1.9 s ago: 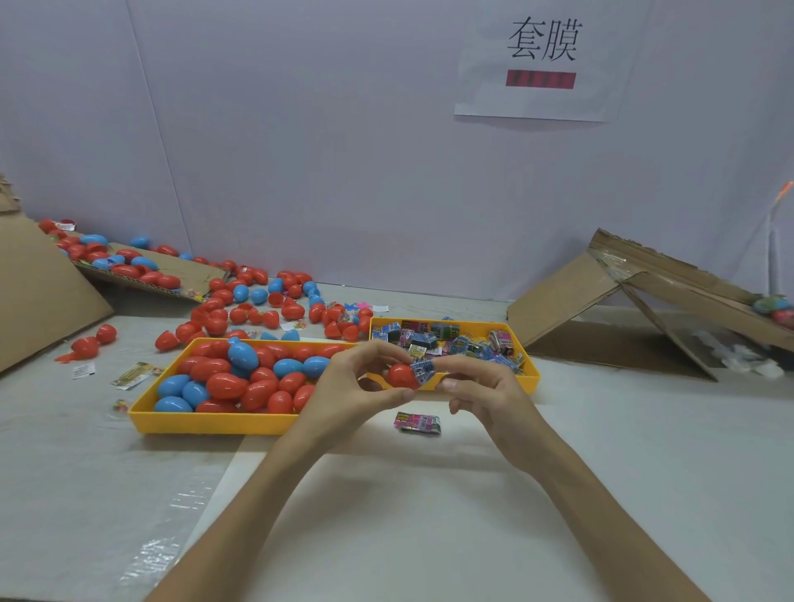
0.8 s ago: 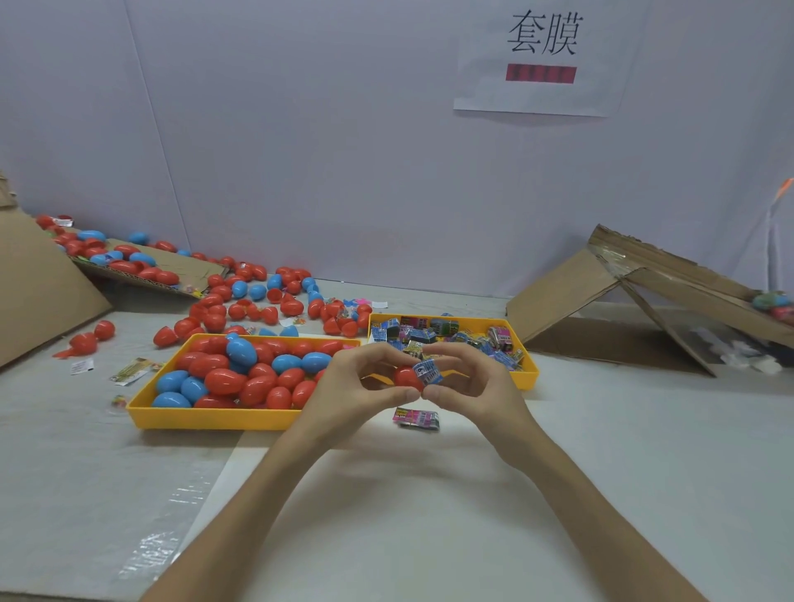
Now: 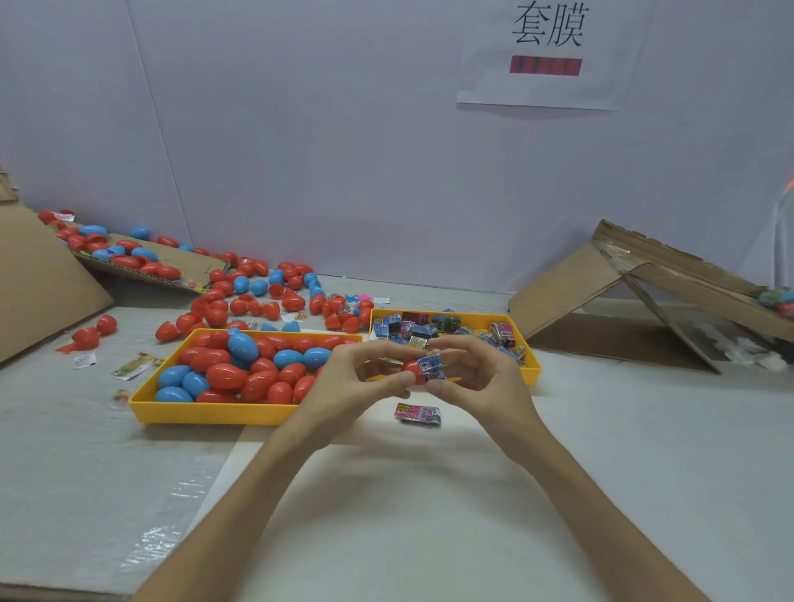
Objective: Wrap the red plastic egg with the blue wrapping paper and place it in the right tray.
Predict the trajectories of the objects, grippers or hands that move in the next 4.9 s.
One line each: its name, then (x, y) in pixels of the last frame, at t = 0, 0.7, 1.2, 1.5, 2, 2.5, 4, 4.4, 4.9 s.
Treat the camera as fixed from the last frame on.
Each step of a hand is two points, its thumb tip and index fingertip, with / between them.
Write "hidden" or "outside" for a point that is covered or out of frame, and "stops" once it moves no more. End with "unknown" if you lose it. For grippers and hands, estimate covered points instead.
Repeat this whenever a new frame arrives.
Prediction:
blue wrapper sleeve: (431, 367) (421, 348) (413, 342) (409, 348) (408, 349) (409, 349) (416, 359) stops
left hand: (419, 370)/(425, 350) (411, 363)/(410, 350) (412, 353)/(426, 341) (413, 361)/(425, 349) (412, 353)/(427, 351) (411, 356)/(421, 340) (413, 340)/(425, 354) (413, 345)/(432, 343) (411, 348)/(416, 353)
right hand: (423, 380)/(430, 343) (427, 371)/(442, 356) (422, 376)/(431, 339) (424, 377)/(433, 346) (428, 379)/(432, 353) (427, 373)/(431, 340) (424, 372)/(430, 344) (429, 375)/(427, 354) (432, 361)/(432, 349)

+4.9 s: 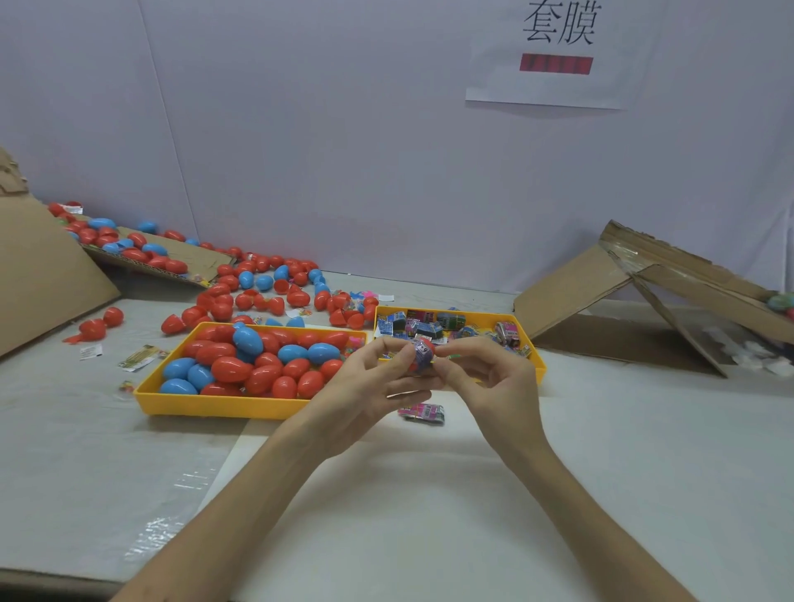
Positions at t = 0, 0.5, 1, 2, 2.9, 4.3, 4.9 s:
red plastic egg: (422, 354) (424, 359) (425, 366) (431, 368) (430, 374) (467, 324) (639, 315)
blue wrapper sleeve: (421, 355) (423, 359) (425, 365) (429, 367) (434, 369) (476, 328) hidden
left hand: (416, 345)/(421, 350) (426, 359)/(424, 343) (433, 362)/(440, 346) (435, 371)/(444, 347) (433, 363)/(450, 363) (376, 309)/(422, 331) (350, 363)/(354, 349)
right hand: (437, 359)/(438, 347) (437, 367)/(440, 362) (442, 373)/(443, 372) (446, 369)/(443, 371) (447, 370)/(453, 373) (481, 333)/(468, 321) (539, 283)/(523, 279)

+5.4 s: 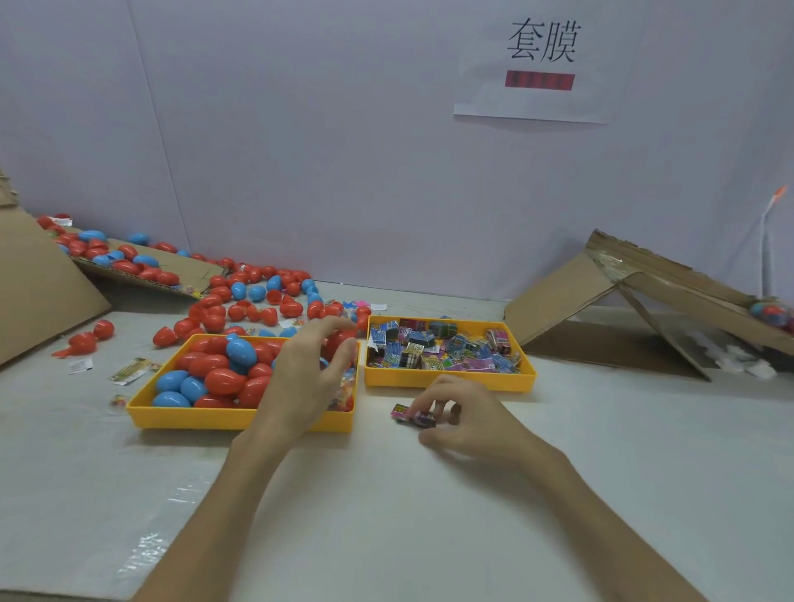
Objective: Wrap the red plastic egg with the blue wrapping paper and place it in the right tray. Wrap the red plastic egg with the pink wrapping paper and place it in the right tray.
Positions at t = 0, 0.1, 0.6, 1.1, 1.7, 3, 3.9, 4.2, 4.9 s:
red plastic egg: (335, 344) (343, 356) (388, 387) (392, 388) (392, 390) (373, 377) (392, 365) (392, 366) (414, 372)
pink wrapper sleeve: (413, 416) (414, 416) (413, 419) (416, 420) (455, 399) (420, 375) (438, 364) (444, 365) (438, 361)
left hand: (354, 338)/(356, 325) (357, 338)/(375, 341) (418, 419)/(413, 398) (418, 418)/(407, 404) (422, 417)/(413, 402) (415, 373)/(413, 381) (419, 382)/(409, 355) (409, 383)/(415, 330) (417, 379)/(424, 355)
right hand: (421, 433)/(409, 417) (426, 428)/(414, 416) (429, 419)/(418, 421) (438, 418)/(426, 422) (468, 393)/(462, 398) (433, 372)/(433, 367) (440, 366)/(440, 349) stops

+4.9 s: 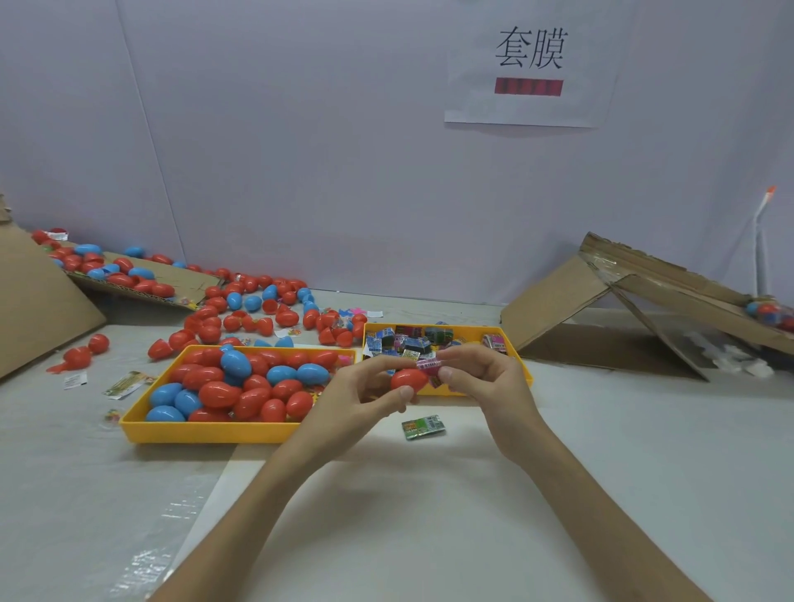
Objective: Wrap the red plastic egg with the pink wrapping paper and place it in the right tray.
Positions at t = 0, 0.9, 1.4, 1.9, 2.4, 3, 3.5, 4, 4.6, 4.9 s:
pink wrapper sleeve: (431, 369) (435, 372) (430, 376) (422, 385) stops
right hand: (438, 372)/(437, 356) (440, 373)/(438, 359) (436, 376)/(435, 357) (423, 390)/(425, 374) (406, 391)/(412, 388) (409, 389)/(410, 382) (415, 387)/(416, 383) (413, 388)/(410, 381) (407, 392)/(410, 371) (408, 394)/(409, 375)

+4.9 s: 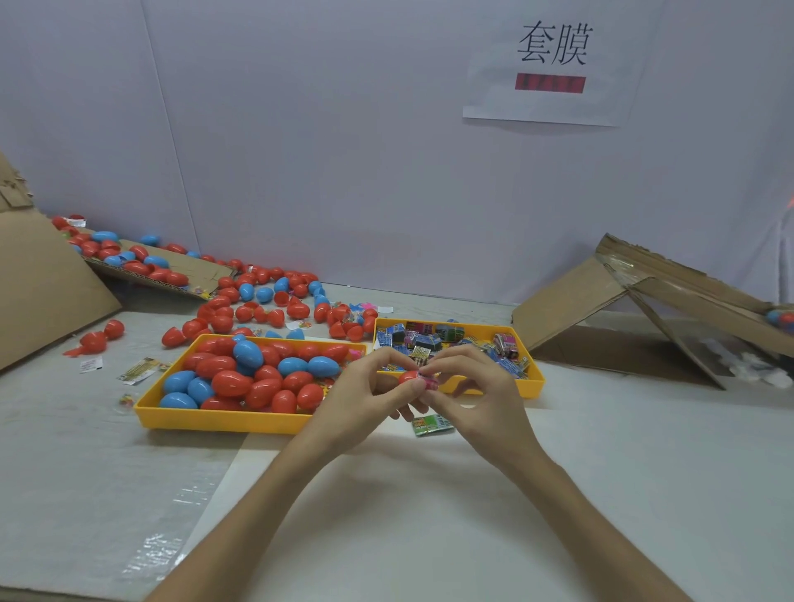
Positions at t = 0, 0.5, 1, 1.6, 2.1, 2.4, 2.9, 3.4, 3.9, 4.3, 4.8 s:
red plastic egg: (413, 381) (418, 385) (424, 380) (417, 378) (418, 374) (415, 374) (420, 377) (421, 384) (423, 383) (426, 390) (426, 392)
pink wrapper sleeve: (428, 382) (425, 384) (426, 378) (422, 377) (415, 374) (413, 374) (416, 377) (421, 381) (426, 377) (426, 384) (426, 386)
left hand: (425, 378)/(420, 370) (418, 381)/(414, 364) (419, 369)/(417, 368) (418, 375)/(416, 361) (416, 366)/(416, 366) (417, 373)/(419, 365) (415, 386)/(421, 375) (419, 398)/(419, 373) (421, 400)/(419, 371) (422, 406)/(421, 372) (432, 412)/(424, 368)
right hand: (420, 390)/(421, 371) (416, 399)/(419, 358) (411, 393)/(421, 346) (411, 392)/(423, 345) (421, 383)/(415, 353) (422, 377)/(414, 344) (434, 374)/(422, 363) (429, 368)/(417, 368) (437, 364)/(417, 367) (436, 374)/(426, 381) (424, 371)/(418, 378)

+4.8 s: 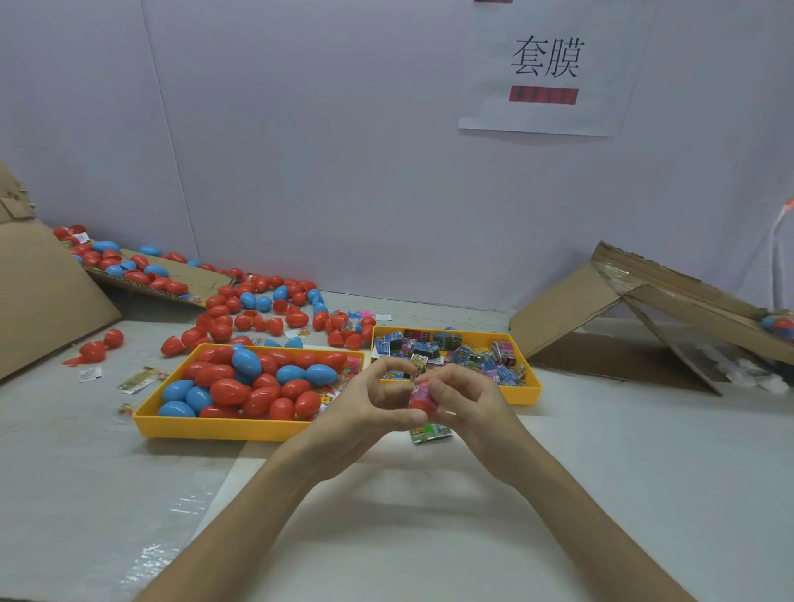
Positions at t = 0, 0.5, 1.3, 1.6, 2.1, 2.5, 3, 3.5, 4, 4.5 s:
red plastic egg: (423, 400) (421, 393) (423, 399) (424, 398) (421, 404) (415, 394) (414, 387) (418, 386) (416, 387) (432, 373)
pink wrapper sleeve: (423, 393) (426, 386) (426, 392) (425, 392) (421, 401) (415, 391) (415, 385) (420, 383) (420, 384) (439, 378)
left hand: (429, 420)/(421, 375) (423, 408)/(421, 367) (427, 415)/(428, 378) (425, 420)/(420, 371) (427, 414)/(423, 368) (426, 413)/(419, 366) (426, 402)/(415, 364) (419, 389)/(412, 365) (423, 396)/(413, 360) (381, 361)/(384, 342)
right hand: (421, 379)/(415, 386) (434, 374)/(417, 383) (432, 377)/(424, 382) (429, 374)/(418, 375) (427, 386)/(420, 384) (441, 370)/(426, 372) (430, 392)/(429, 388) (432, 388)/(432, 391) (437, 371)/(431, 368) (440, 374)/(434, 358)

